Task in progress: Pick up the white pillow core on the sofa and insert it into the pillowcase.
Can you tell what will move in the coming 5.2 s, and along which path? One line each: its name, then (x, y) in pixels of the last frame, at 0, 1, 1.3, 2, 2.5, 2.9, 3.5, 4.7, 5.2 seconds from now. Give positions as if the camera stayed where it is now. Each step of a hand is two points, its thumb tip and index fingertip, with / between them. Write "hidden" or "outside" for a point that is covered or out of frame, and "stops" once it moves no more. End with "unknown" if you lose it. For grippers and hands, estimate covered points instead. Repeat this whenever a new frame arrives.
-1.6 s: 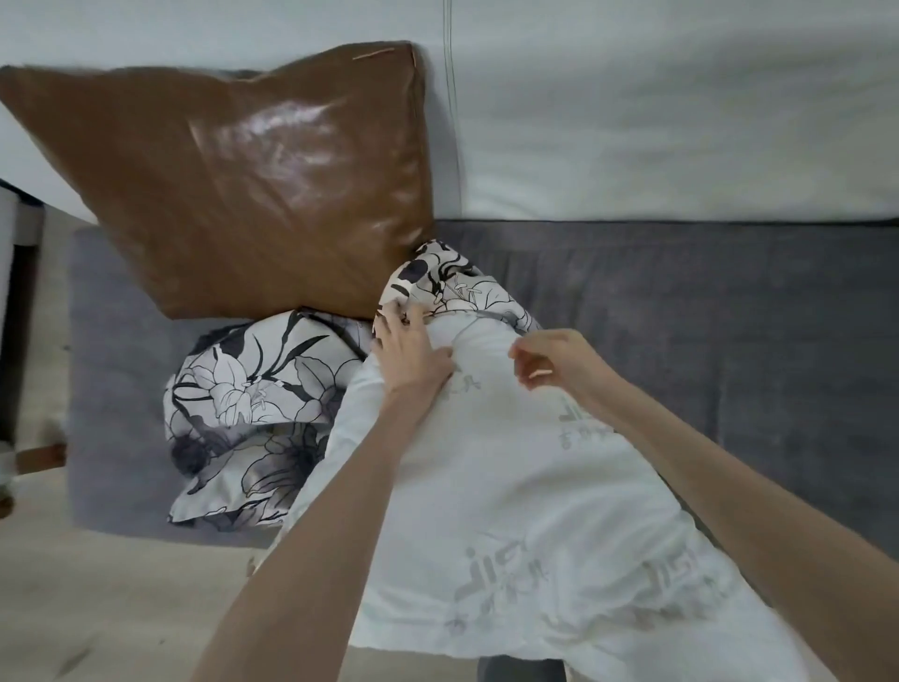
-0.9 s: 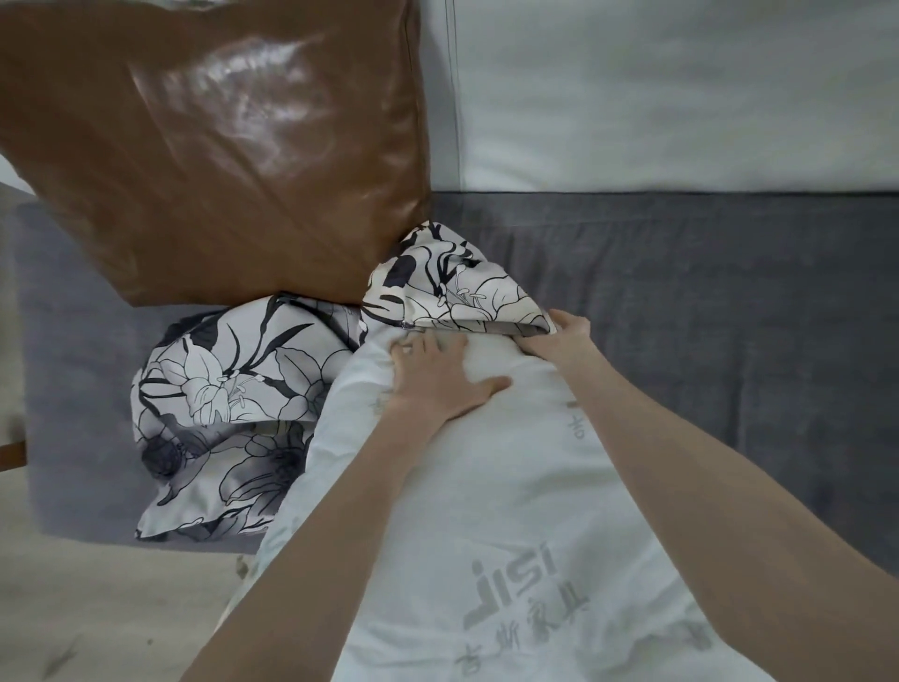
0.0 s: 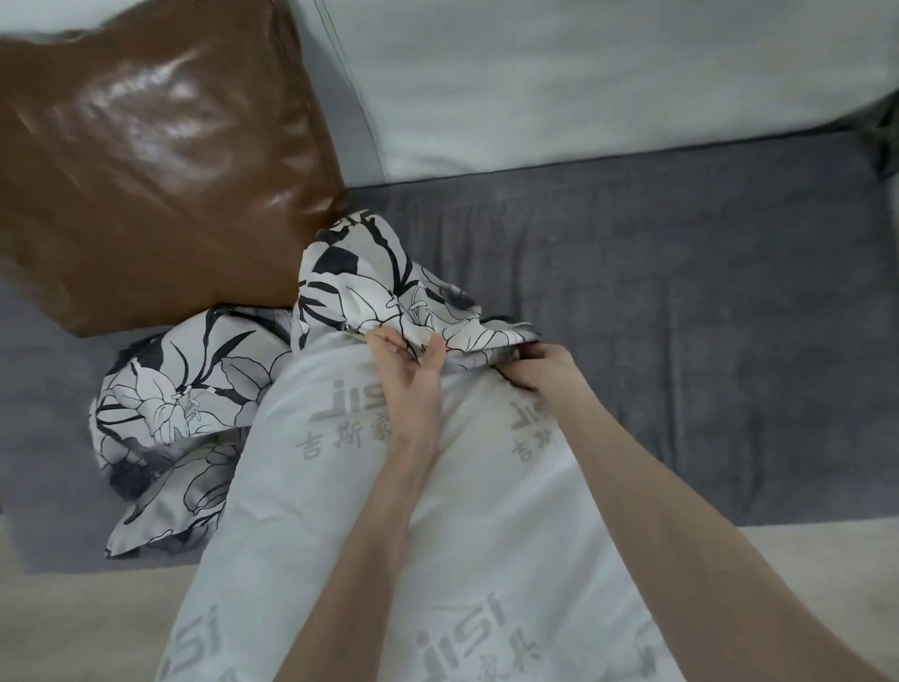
white pillow core: (435, 506) (594, 431) (610, 411) (673, 395) (659, 400) (689, 413) (654, 422) (550, 410) (572, 423)
black and white floral pillowcase: (386, 295) (485, 268) (504, 259) (602, 243) (635, 230) (666, 230) (629, 241) (525, 244) (549, 256)
left hand: (441, 340)/(407, 343) (469, 381)/(469, 379) (526, 372)/(530, 364) (553, 371)/(540, 363) (756, 329)/(782, 321) (714, 351)/(736, 341) (514, 359)/(516, 350) (403, 350)/(391, 339) unknown
right hand: (494, 344)/(500, 350) (638, 330)/(650, 321) (699, 262)/(691, 253) (833, 214)/(808, 208) (832, 292)/(806, 286) (884, 304)/(888, 293) (625, 384)/(598, 346) (451, 380)/(460, 349) unknown

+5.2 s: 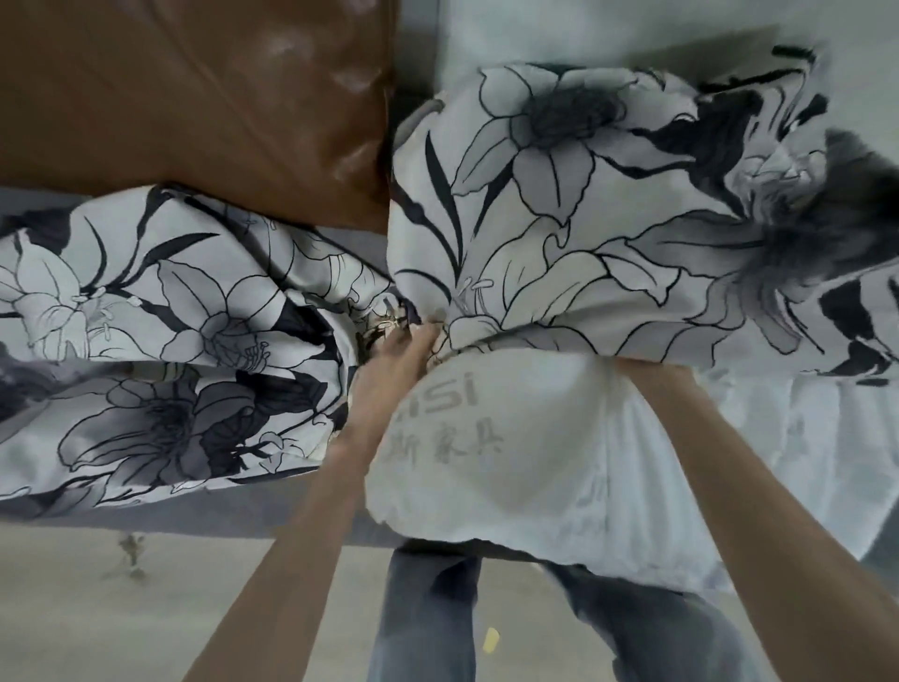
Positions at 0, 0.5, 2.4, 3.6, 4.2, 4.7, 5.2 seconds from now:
white pillow core: (619, 449) (662, 479) (741, 493) (652, 495) (737, 464) hidden hidden
black and white floral pillowcase: (647, 233) (701, 259) (791, 274) (649, 256) (719, 213) hidden hidden

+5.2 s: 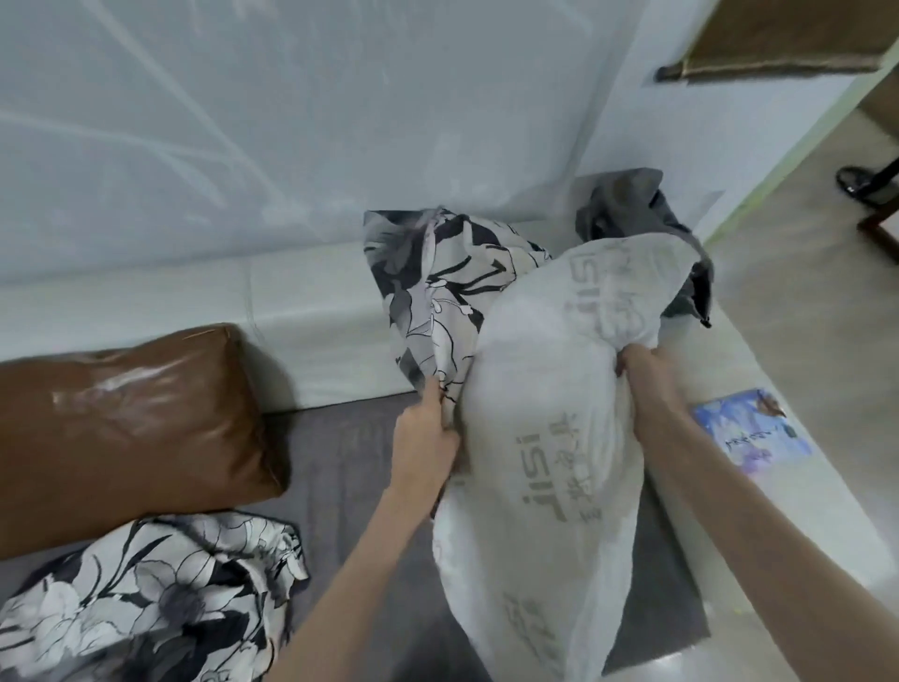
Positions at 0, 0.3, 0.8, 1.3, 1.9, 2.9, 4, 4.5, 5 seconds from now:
white pillow core: (548, 436) (517, 498) (540, 511) (508, 533) (520, 513) (563, 557) (546, 504) (521, 522) (491, 587)
black and white floral pillowcase: (442, 281) (462, 329) (474, 336) (487, 324) (482, 327) (547, 408) (491, 431) (468, 448) (461, 473)
left hand: (436, 424)/(436, 379) (453, 420)/(446, 371) (489, 355)/(497, 327) (506, 372)/(509, 368) (466, 401)/(465, 354) (486, 533)/(496, 499) (444, 528)/(454, 505) (403, 519)/(410, 490) (380, 585)/(389, 558)
right hand: (617, 367)/(622, 362) (560, 444)/(568, 392) (509, 461)/(539, 413) (478, 412)/(479, 407) (521, 385)/(528, 384) (587, 575)/(611, 564) (520, 513)/(523, 520) (478, 490)/(466, 494) (442, 601)/(455, 546)

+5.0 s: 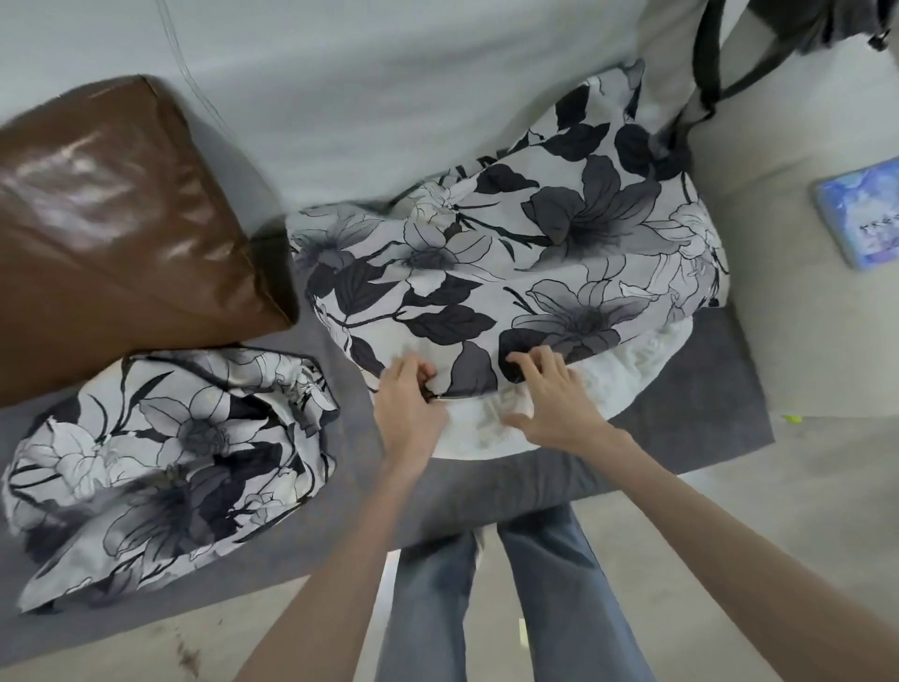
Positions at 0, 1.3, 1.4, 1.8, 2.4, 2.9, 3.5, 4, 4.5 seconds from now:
white pillow core: (562, 401) (504, 241) (477, 284) (427, 305) (420, 207) (398, 222) (413, 282) (435, 267) (487, 302)
black and white floral pillowcase: (520, 267) (297, 183) (334, 269) (322, 297) (528, 215) (528, 259) (504, 279) (524, 286) (521, 338)
left hand: (424, 405)/(432, 375) (410, 288)/(357, 290) (393, 336)/(361, 328) (345, 365)/(327, 353) (301, 303)/(314, 289) (238, 230)/(260, 239) (331, 395)/(311, 368) (473, 459)/(425, 410) (456, 527)/(462, 515)
right hand: (501, 418)/(512, 360) (516, 81)/(503, 104) (475, 179)/(497, 165) (504, 317)/(497, 269) (554, 138)/(553, 137) (545, 144)/(534, 156) (583, 242)/(574, 237) (646, 396)/(656, 380) (689, 422)/(678, 395)

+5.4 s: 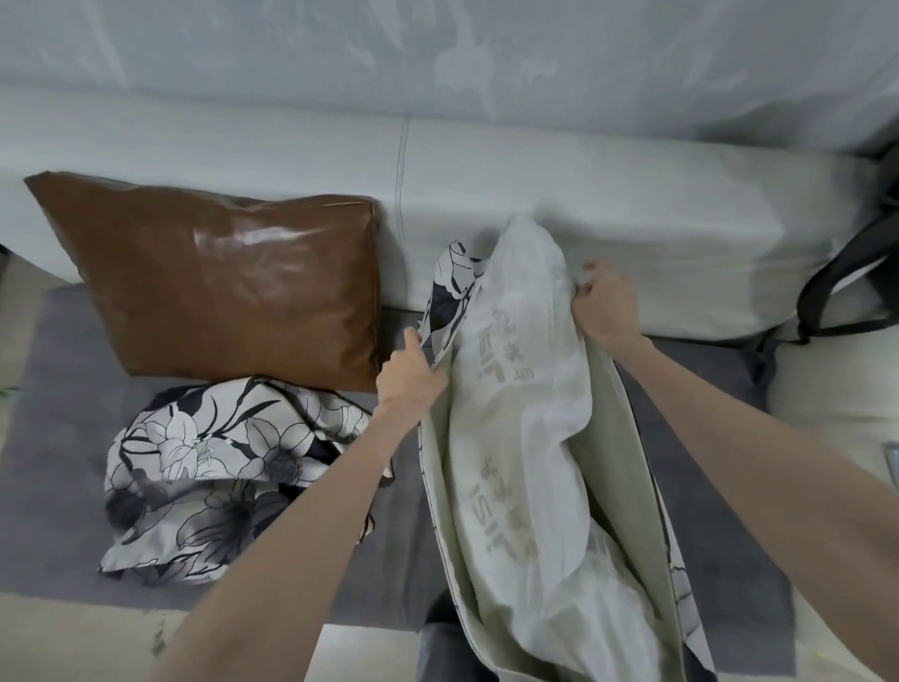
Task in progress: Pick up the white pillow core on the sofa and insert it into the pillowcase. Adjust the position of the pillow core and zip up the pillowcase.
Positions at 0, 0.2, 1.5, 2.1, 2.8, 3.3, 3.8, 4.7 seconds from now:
white pillow core: (527, 464) (521, 447) (534, 471) (656, 451) (722, 457) hidden hidden hidden
black and white floral pillowcase: (597, 457) (595, 464) (562, 481) (668, 470) (681, 523) (586, 465) (559, 453) (522, 427)
left hand: (438, 368)/(419, 345) (451, 316)/(433, 299) (474, 492)/(478, 516) (572, 514)/(612, 558) (639, 452)/(675, 475) (540, 625)/(559, 643) (473, 451)/(473, 409) (503, 429)/(497, 401)
right hand: (588, 291)/(585, 272) (513, 287)/(538, 258) (615, 437)/(616, 438) (847, 345)/(820, 323) (834, 305)/(768, 264) (629, 668)/(592, 615) (606, 474)/(595, 441) (585, 455)/(588, 427)

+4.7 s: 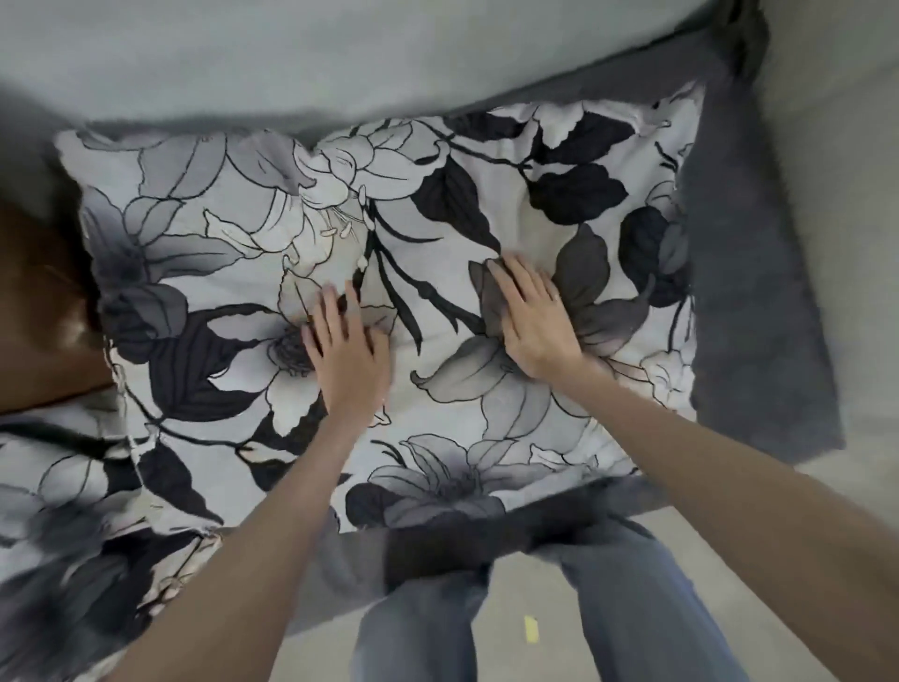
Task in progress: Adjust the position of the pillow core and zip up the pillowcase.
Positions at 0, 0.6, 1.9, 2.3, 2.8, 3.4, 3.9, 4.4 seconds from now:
black and white floral pillowcase: (400, 309) (447, 322) (454, 344) (458, 345) (432, 363) (471, 355) (459, 350) (447, 358)
left hand: (370, 328)/(343, 287) (641, 499)/(634, 485) (656, 482)/(669, 475) (621, 503)/(635, 485) (634, 499)/(647, 495) (600, 491)/(592, 468) (608, 473)/(597, 460) (586, 466)/(589, 491)
right hand: (506, 310)/(497, 265) (677, 473)/(685, 438) (661, 454)/(660, 470) (681, 451)/(682, 462) (640, 489)/(638, 491) (654, 482)/(651, 491) (636, 493)/(630, 497) (670, 508)/(657, 496)

